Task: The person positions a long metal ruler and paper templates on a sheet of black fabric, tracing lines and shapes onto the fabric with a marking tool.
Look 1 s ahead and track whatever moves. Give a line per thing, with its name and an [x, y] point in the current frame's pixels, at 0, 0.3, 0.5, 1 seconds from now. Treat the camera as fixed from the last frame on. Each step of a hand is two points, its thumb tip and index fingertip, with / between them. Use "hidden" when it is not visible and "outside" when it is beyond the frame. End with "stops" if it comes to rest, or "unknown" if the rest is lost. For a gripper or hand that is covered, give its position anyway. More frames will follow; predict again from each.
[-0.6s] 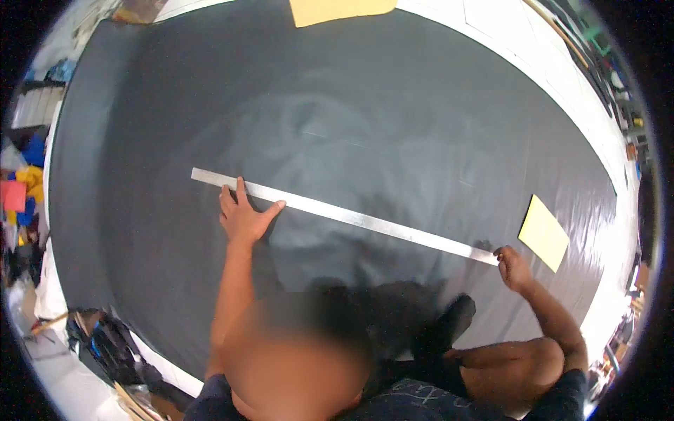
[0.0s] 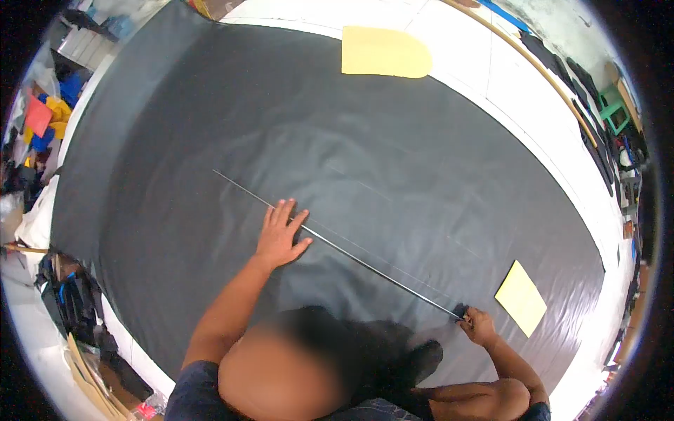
long metal ruler: [348, 255] [376, 273] [361, 278] [294, 257]
left hand: [309, 238]/[299, 213] [305, 248]/[291, 233] [279, 282]/[263, 267] [248, 330]/[234, 325]
right hand: [459, 323]/[468, 316] [477, 318]/[480, 312] [483, 293]/[491, 280] [370, 176]/[366, 162]

